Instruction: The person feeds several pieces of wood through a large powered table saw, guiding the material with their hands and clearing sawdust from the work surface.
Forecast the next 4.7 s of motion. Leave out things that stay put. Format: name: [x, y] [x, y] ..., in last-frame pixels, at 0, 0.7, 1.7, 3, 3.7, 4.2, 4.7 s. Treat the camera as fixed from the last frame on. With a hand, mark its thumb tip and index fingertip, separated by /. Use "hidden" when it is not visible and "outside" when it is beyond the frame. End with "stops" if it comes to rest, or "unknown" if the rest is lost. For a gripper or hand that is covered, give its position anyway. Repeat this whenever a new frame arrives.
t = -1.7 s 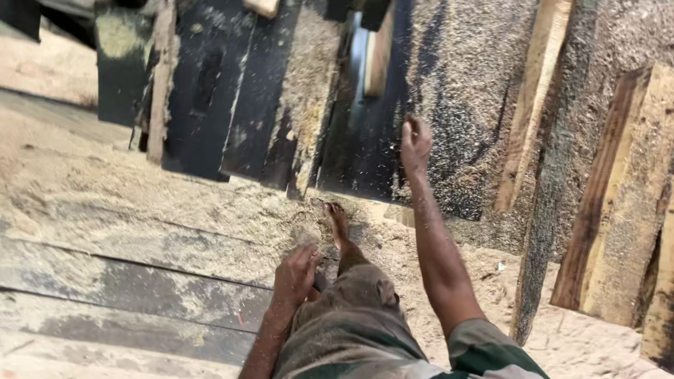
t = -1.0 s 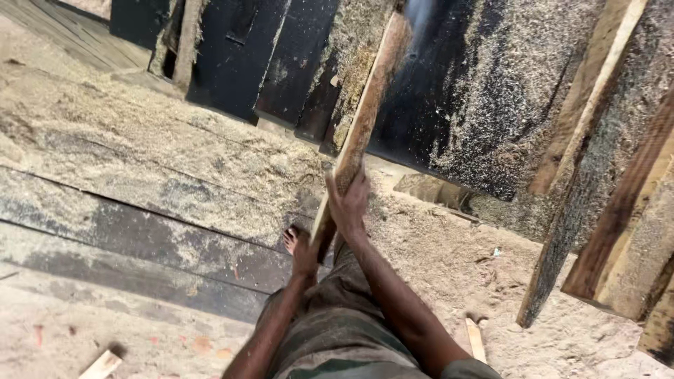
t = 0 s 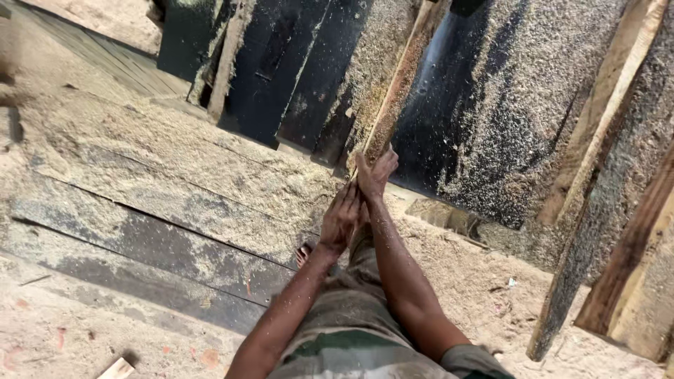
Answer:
wood slab with orange-brown edge: [398, 89] [403, 53] [390, 43] hidden hidden hidden hidden
pale plank with dark bark edge: hidden hidden hidden [433, 146] [397, 216] [425, 236] [426, 236]
left hand: [363, 203]/[358, 183] [372, 124]/[382, 110] [374, 89]/[360, 65] [307, 266]/[299, 249] [348, 304]/[321, 273] [365, 332]/[363, 301] [359, 321]/[358, 299]
right hand: [356, 151]/[388, 147] [384, 70]/[419, 67] [423, 182]/[424, 168] [402, 180]/[414, 176] [369, 235]/[353, 228] [411, 236]/[389, 238] [413, 247]/[389, 243]

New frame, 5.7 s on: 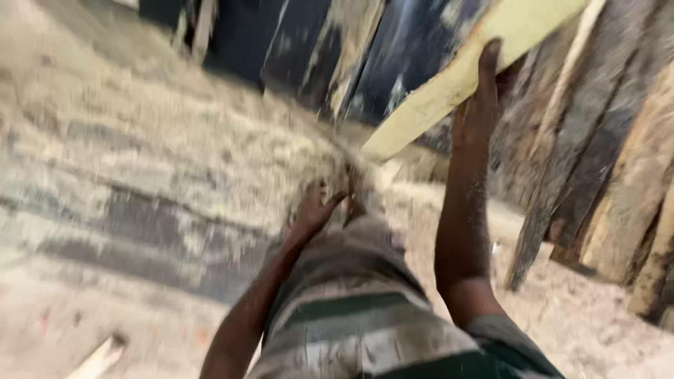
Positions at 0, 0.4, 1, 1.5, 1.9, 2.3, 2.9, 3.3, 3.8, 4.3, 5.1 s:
pale plank with dark bark edge: [479, 65] [362, 114] [313, 54] [309, 51] [303, 31] [349, 7] outside outside hidden hidden hidden
narrow slab with greenish bark: hidden hidden hidden hidden hidden hidden [528, 112] [520, 107] [472, 139] [384, 179] [295, 166]
left hand: [346, 200]/[333, 188] [345, 184]/[343, 180] [329, 175]/[324, 176] [333, 171]/[317, 170] [317, 153]/[316, 159] [333, 102]/[321, 119] [361, 143]/[349, 128] [409, 199]/[404, 184] [373, 239]/[353, 218] [290, 340]/[275, 317] [260, 319]/[258, 313]
right hand: [479, 68]/[494, 47] [374, 135]/[376, 115] [352, 124]/[358, 106] [335, 152]/[346, 130] [324, 129]/[333, 117] [410, 132]/[408, 120] [553, 180]/[549, 177] [467, 140]/[503, 145] [397, 202]/[372, 198] [372, 190]/[364, 190] [280, 159]/[310, 148]

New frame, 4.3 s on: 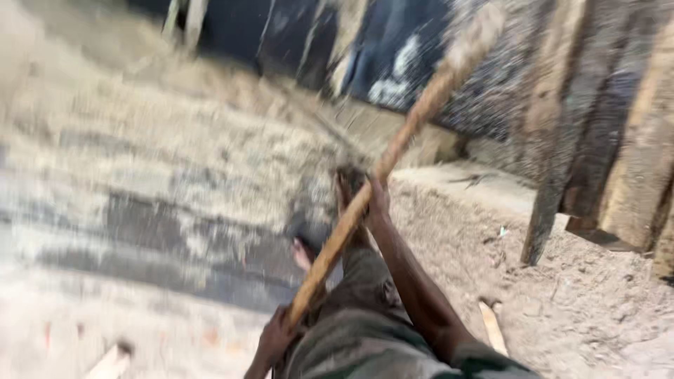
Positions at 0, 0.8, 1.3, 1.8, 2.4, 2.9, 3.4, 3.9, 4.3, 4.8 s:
narrow slab with greenish bark: [384, 163] [291, 159] [279, 114] [276, 89] [294, 55] [292, 74] [306, 58] [305, 25] [323, 17] hidden
light tan wood slab: [550, 74] [550, 74] [550, 74] [550, 74] [550, 74] [550, 74] [550, 74] [550, 74] [532, 69] [489, 133]
left hand: [305, 334]/[288, 312] [272, 317]/[270, 310] [266, 250]/[268, 254] [285, 221]/[248, 188] [292, 126]/[273, 95] [300, 167]/[255, 130] [303, 163]/[280, 118] [311, 111]/[260, 75] [310, 92]/[271, 79] [410, 194]/[390, 191]
right hand: [373, 175]/[365, 177] [275, 152]/[305, 138] [262, 86]/[297, 81] [269, 137]/[297, 112] [283, 98]/[301, 87] [301, 150]/[304, 133] [379, 178]/[383, 168] [468, 163]/[491, 163] [479, 147]/[509, 143] [376, 209]/[381, 196]

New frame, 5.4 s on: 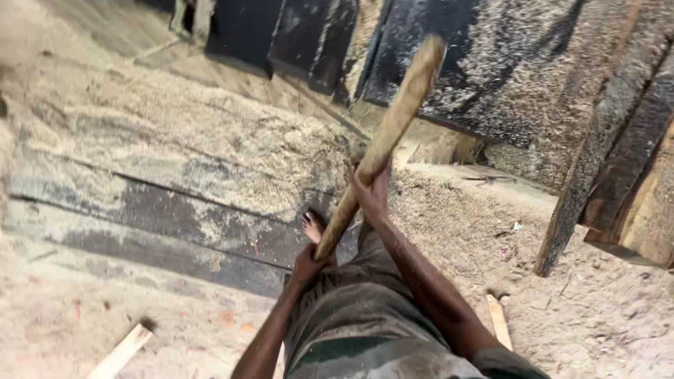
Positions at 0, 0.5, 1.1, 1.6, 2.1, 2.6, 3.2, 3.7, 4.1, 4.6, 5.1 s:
light tan wood slab: [381, 147] [343, 58] outside outside outside outside [575, 114] [575, 114] hidden hidden hidden
long thin grey bark slab: [600, 132] [600, 132] [600, 132] [600, 132] [600, 132] [600, 132] [600, 132] [531, 143] [428, 140] [366, 193] [322, 157]
left hand: [334, 254]/[324, 244] [328, 184]/[324, 199] [340, 157]/[311, 144] [375, 76]/[360, 24] [355, 113]/[353, 90] [362, 105]/[351, 77] [340, 156]/[337, 135] [417, 234]/[402, 223] [393, 228]/[379, 223] [307, 334]/[305, 335] [272, 311]/[272, 324]
right hand: [351, 171]/[386, 150] [342, 88]/[371, 80] [349, 47]/[384, 40] [369, 28]/[388, 33] [352, 74]/[389, 64] [359, 51]/[383, 46] [499, 218]/[510, 220] [480, 253]/[485, 248] [370, 272]/[367, 251] [350, 207]/[378, 189] [313, 119]/[343, 107]

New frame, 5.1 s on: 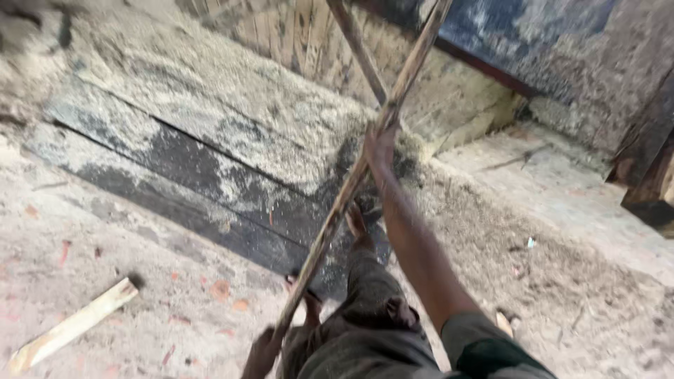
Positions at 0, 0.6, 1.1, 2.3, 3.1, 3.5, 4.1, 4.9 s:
long thin grey bark slab: [363, 163] [358, 72] [363, 60] [370, 79] [388, 13] outside outside hidden
long curved wood slab with flared end: hidden hidden hidden outside outside outside [601, 74] [448, 129]
left hand: [284, 320]/[281, 334] [307, 185]/[306, 213] [315, 171]/[315, 179] [312, 234]/[309, 228] [358, 134]/[332, 144] [352, 74]/[332, 51] [325, 134]/[311, 117] [333, 224]/[320, 209]
right hand: [367, 122]/[401, 115] outside unknown

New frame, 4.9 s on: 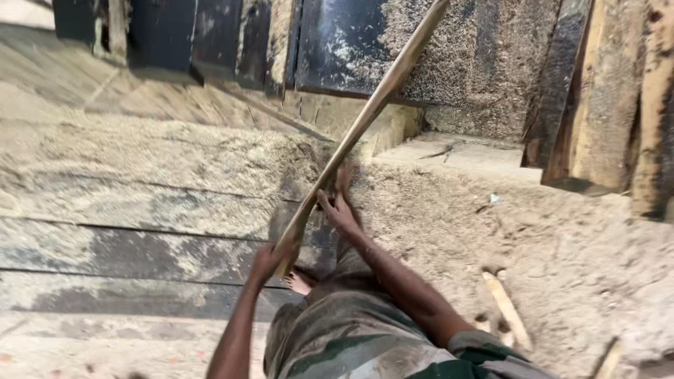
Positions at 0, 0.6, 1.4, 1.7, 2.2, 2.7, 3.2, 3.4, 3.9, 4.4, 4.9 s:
long curved wood slab with flared end: [363, 126] [235, 135] [198, 38] [196, 37] [197, 18] outside [175, 3] outside outside outside hidden
dark slab with reddish edge: [556, 84] [556, 84] [556, 84] [556, 84] [556, 84] [556, 84] [556, 84] [556, 84] [556, 84] [454, 108] [360, 178]
left hand: [297, 248]/[282, 239] [257, 274]/[252, 280] [241, 199]/[243, 215] [251, 168]/[244, 181] [250, 190]/[232, 154] [247, 162]/[241, 135] [223, 58]/[229, 46] [219, 75]/[214, 60] [233, 127]/[229, 115] [353, 186]/[346, 186] [281, 303]/[261, 289]
right hand: [321, 201]/[326, 192] [247, 137]/[276, 128] [230, 55]/[265, 52] [224, 105]/[258, 84] [251, 133]/[261, 114] [250, 126]/[265, 105] [266, 23]/[283, 23] [305, 102]/[341, 85] [447, 186]/[489, 180] [379, 175]/[380, 173] [352, 195]/[338, 189]

